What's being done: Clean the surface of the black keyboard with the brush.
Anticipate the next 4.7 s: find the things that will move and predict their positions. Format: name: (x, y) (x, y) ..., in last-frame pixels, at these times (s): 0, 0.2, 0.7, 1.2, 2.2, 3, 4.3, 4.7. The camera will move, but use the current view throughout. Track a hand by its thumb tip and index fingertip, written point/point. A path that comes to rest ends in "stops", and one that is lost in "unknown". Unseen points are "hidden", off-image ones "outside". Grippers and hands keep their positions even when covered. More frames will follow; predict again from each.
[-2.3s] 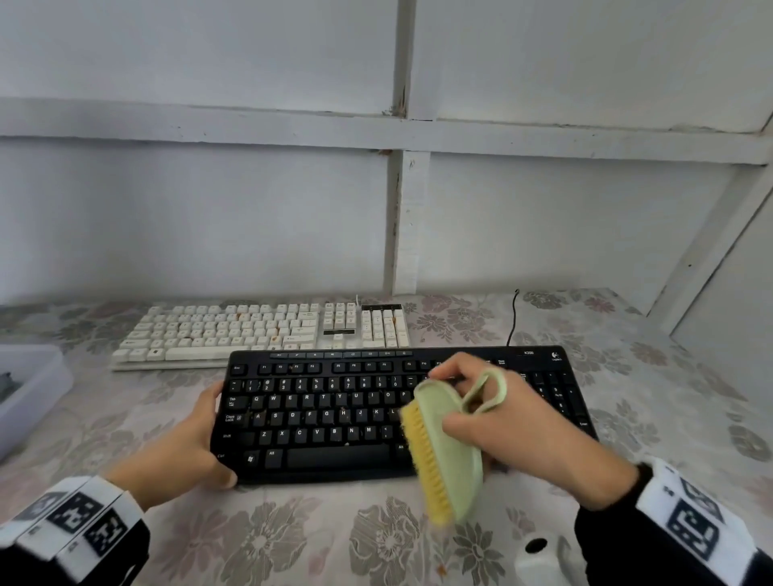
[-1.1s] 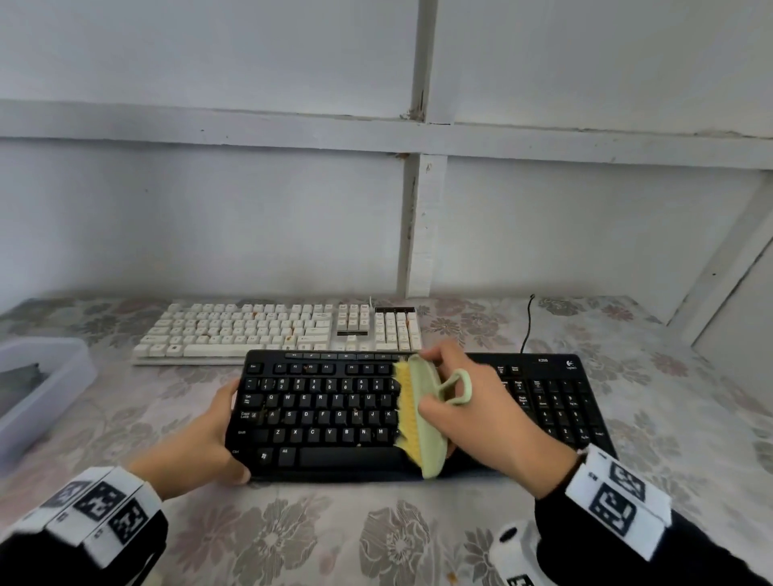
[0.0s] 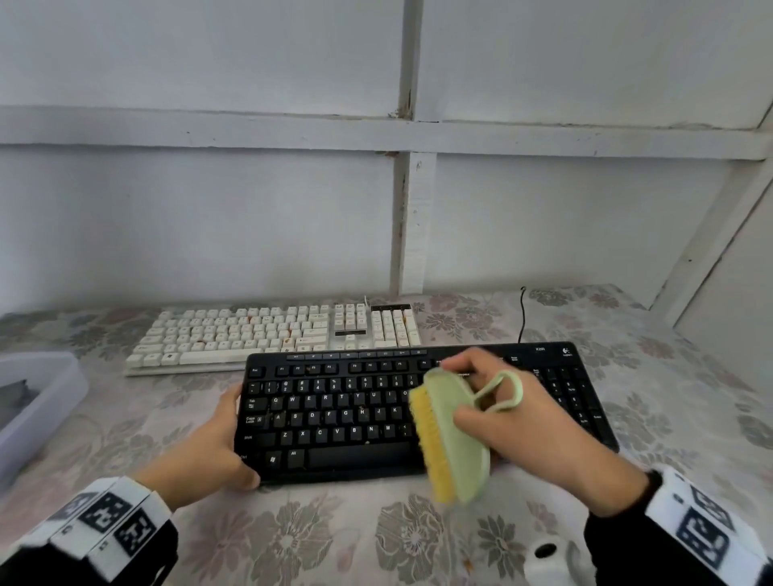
pale green brush with yellow bristles: (451, 435) (436, 368) (445, 460) (409, 398) (406, 463) (395, 438) (375, 443) (373, 367)
right hand: (453, 410)/(432, 374) (445, 350)/(433, 315) (442, 433)/(419, 402) (411, 375)/(400, 343) (405, 431)/(383, 404) (396, 408)/(376, 376) (378, 418)/(363, 389) (382, 347)/(370, 312)

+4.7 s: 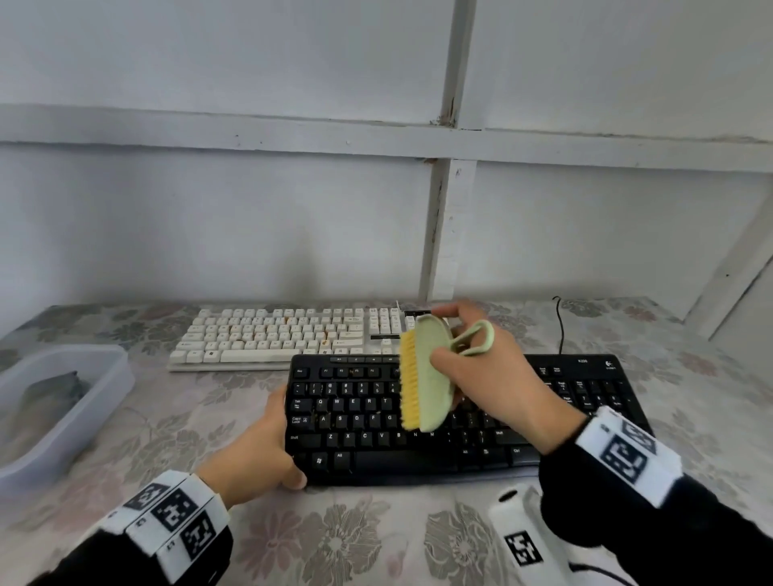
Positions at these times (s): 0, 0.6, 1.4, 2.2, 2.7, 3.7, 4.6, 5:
pale green brush with yellow bristles: (428, 372) (426, 436) (420, 443) (407, 389) (415, 472) (384, 420) (375, 371) (356, 445)
right hand: (436, 353)/(424, 318) (426, 402)/(407, 374) (423, 413)/(401, 381) (411, 360)/(401, 330) (415, 442)/(396, 414) (383, 387)/(368, 357) (378, 349)/(372, 318) (351, 415)/(341, 387)

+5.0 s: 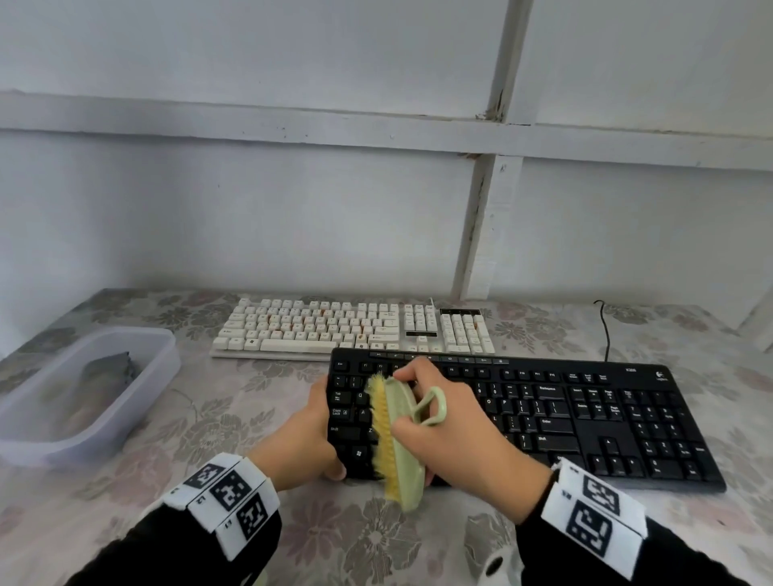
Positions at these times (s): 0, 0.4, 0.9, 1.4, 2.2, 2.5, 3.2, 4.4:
pale green brush with yellow bristles: (401, 441) (412, 378) (405, 480) (380, 379) (384, 372) (384, 459) (367, 384) (382, 483)
right hand: (396, 411)/(388, 382) (413, 355)/(408, 323) (400, 444)/(388, 415) (380, 357)/(376, 326) (384, 350)/(384, 317) (380, 437)/(370, 400) (362, 366)/(359, 333) (368, 445)/(339, 411)

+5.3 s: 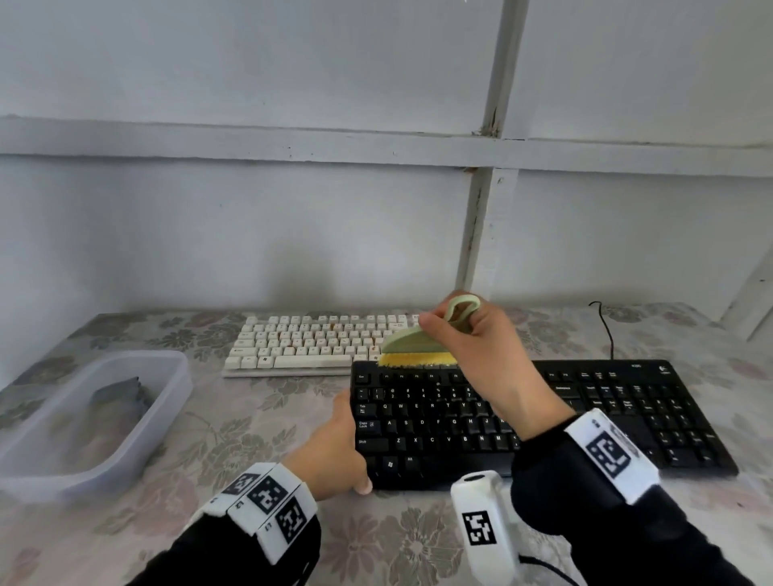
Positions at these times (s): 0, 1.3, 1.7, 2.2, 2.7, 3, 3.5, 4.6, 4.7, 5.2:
pale green brush with yellow bristles: (423, 344) (481, 347) (530, 342) (537, 322) (436, 364) (415, 366) (521, 368) (635, 362) (649, 366) (502, 355)
right hand: (423, 313)/(427, 329) (485, 323)/(485, 335) (540, 323)/(542, 332) (534, 301)/(541, 316) (435, 342)/(449, 359) (412, 347)/(423, 356) (525, 354)/(534, 368) (654, 345)/(659, 356) (660, 351)/(665, 362) (498, 339)/(501, 345)

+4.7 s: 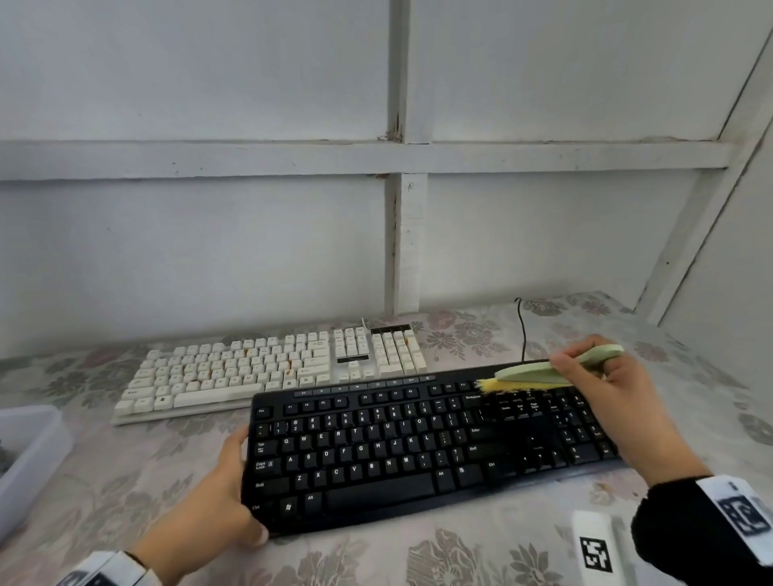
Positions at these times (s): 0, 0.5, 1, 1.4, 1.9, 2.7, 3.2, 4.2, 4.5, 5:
pale green brush with yellow bristles: (542, 371) (382, 383) (300, 423) (305, 425) (381, 416) (472, 402) (515, 397) (616, 381) (644, 380) (294, 433)
left hand: (263, 532)/(264, 421) (262, 532)/(262, 422) (260, 534)/(261, 420) (262, 530)/(259, 417) (256, 538)/(264, 420) (257, 540)/(263, 423) (255, 545)/(260, 422) (255, 546)/(262, 422) (257, 541)/(263, 423) (262, 530)/(263, 418)
right hand: (551, 355)/(556, 365) (377, 366)/(382, 372) (299, 399)/(306, 386) (305, 400)/(316, 409) (384, 397)/(394, 405) (478, 387)/(490, 397) (520, 386)/(530, 397) (640, 365)/(636, 371) (640, 357)/(650, 367) (282, 415)/(299, 421)

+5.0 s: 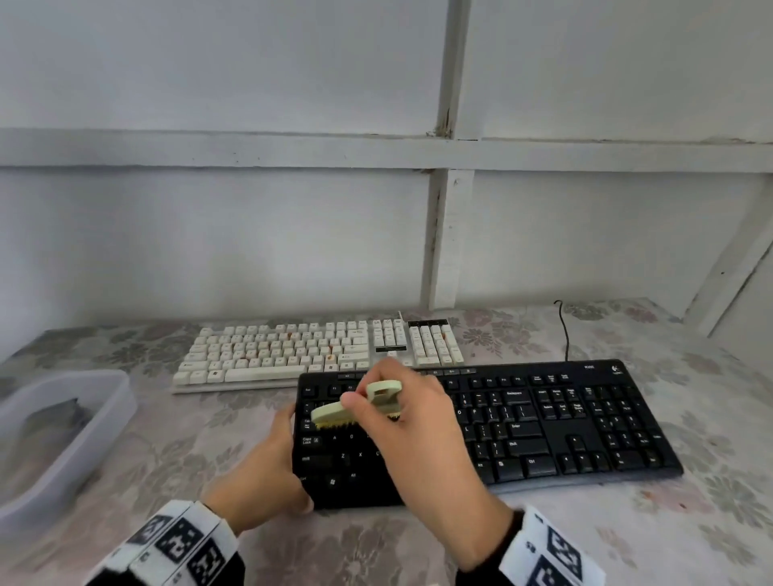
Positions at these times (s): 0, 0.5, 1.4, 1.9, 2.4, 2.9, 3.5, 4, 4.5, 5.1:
pale green brush with yellow bristles: (350, 408) (365, 408) (451, 419) (497, 420) (556, 415) hidden hidden hidden (340, 450) (422, 446)
right hand: (339, 390)/(354, 397) (356, 391)/(366, 388) (443, 413)/(455, 421) (493, 413)/(507, 427) (562, 404)/(573, 420) unknown

